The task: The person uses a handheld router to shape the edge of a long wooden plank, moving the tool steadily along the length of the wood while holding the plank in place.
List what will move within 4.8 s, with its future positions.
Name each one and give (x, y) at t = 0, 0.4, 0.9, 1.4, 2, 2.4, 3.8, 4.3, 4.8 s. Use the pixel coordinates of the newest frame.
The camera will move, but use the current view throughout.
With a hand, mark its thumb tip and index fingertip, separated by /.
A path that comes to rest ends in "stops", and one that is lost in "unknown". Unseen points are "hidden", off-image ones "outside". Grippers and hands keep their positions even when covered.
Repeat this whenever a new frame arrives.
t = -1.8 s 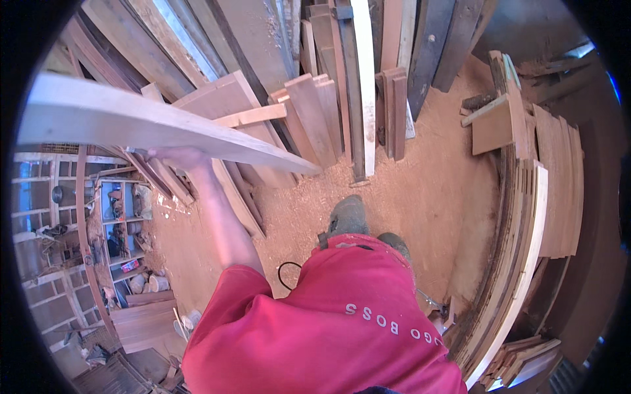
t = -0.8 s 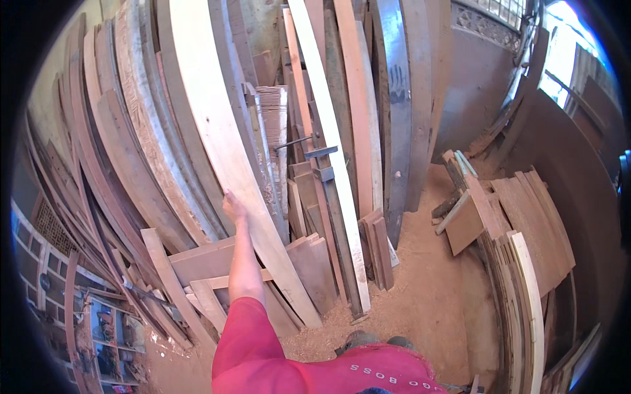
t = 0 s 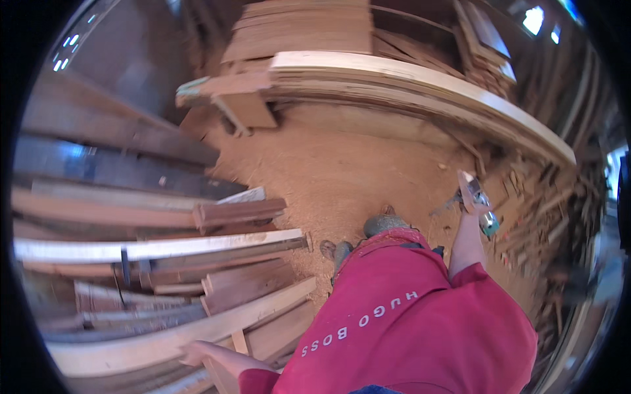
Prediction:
teal handheld router: (480, 209) (506, 227) (507, 266) (539, 213) (537, 141) (528, 120) (537, 129) (546, 135) (553, 139)
left hand: (176, 349)/(176, 358) (365, 193)/(360, 193) (434, 117)/(435, 100) (438, 107)/(445, 89) (439, 109)/(440, 91) (482, 92)/(479, 93) (516, 117)/(510, 120) stops
right hand: (468, 177)/(442, 164) (525, 225)/(514, 196) (514, 270)/(515, 259) (539, 202)/(537, 212) (532, 131)/(537, 143) (522, 117)/(528, 129) (530, 123)/(539, 136) (540, 129)/(547, 141) (547, 133)/(554, 146)

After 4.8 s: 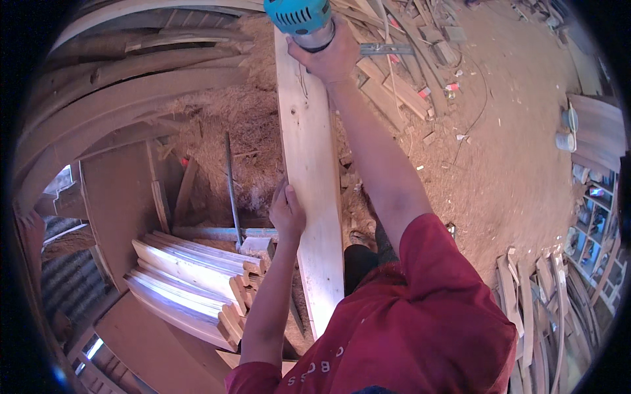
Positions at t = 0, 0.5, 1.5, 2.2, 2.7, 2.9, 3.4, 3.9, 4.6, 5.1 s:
teal handheld router: (303, 18) (311, 9) (361, 160) (346, 75) (338, 29) (335, 14) outside outside outside outside
left hand: (288, 186)/(289, 177) (290, 187)/(291, 178) (296, 182)/(295, 173) (300, 183)/(295, 171) (300, 185)/(294, 170) stops
right hand: (286, 43)/(328, 14) (287, 9)/outside (320, 166)/(332, 152) (305, 96)/(344, 66) (301, 53)/(345, 22) (300, 39)/(344, 10) (296, 11)/outside outside outside outside

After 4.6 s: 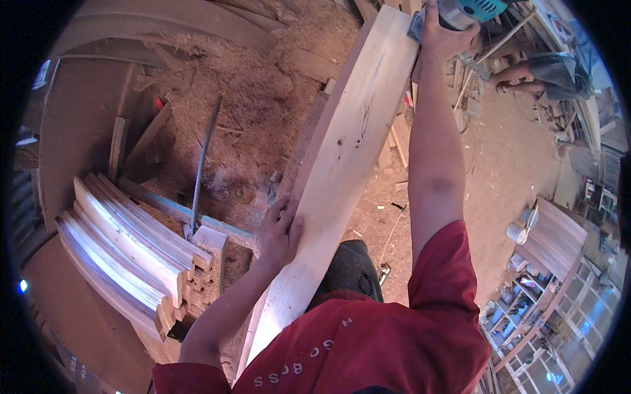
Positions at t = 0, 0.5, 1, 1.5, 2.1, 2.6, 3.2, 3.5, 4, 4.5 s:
teal handheld router: (463, 11) (455, 7) (359, 238) (296, 330) (303, 314) (332, 274) (368, 210) (383, 198) (293, 348) (299, 341)
left hand: (299, 219)/(296, 196) (298, 215)/(294, 196) (282, 228)/(282, 211) (263, 298)/(260, 281) unknown
right hand: (433, 4)/(474, 16) outside/(469, 5) (315, 255)/(366, 237) (276, 334)/(302, 329) (282, 315)/(315, 314) (298, 278)/(342, 273) (323, 218)/(384, 210) (339, 206)/(403, 193) (270, 350)/(294, 342) (272, 334)/(291, 335)

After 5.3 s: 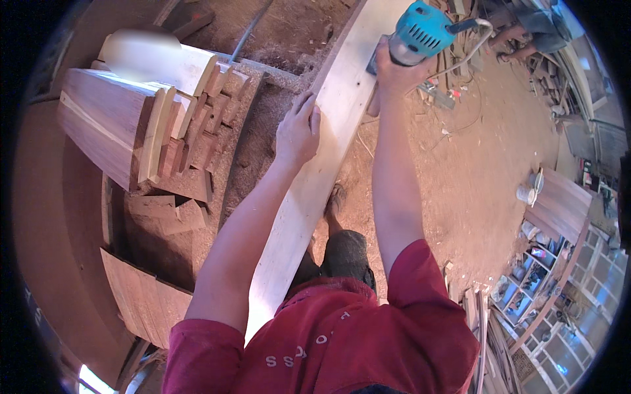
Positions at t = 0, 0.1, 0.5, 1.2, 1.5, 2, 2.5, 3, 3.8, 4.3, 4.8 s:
teal handheld router: (417, 36) (431, 23) (404, 76) (333, 220) (383, 128) (359, 160) (307, 245) (349, 123) (411, 1) outside outside
left hand: (315, 109)/(312, 97) (321, 109)/(318, 94) (319, 105)/(315, 92) (323, 101)/(319, 88) (321, 103)/(317, 88) (319, 102)/(314, 88) (320, 102)/(317, 88) (318, 110)/(316, 95) (311, 114)/(308, 99) (310, 117)/(305, 103) (309, 132)/(304, 117)
right hand: (376, 38)/(429, 41) (392, 25)/(442, 30) (357, 90)/(409, 83) (336, 203)/(337, 189) (339, 131)/(390, 122) (316, 173)/(362, 155) (313, 226)/(336, 219) (326, 131)/(374, 118) (394, 1)/(431, 1) outside outside

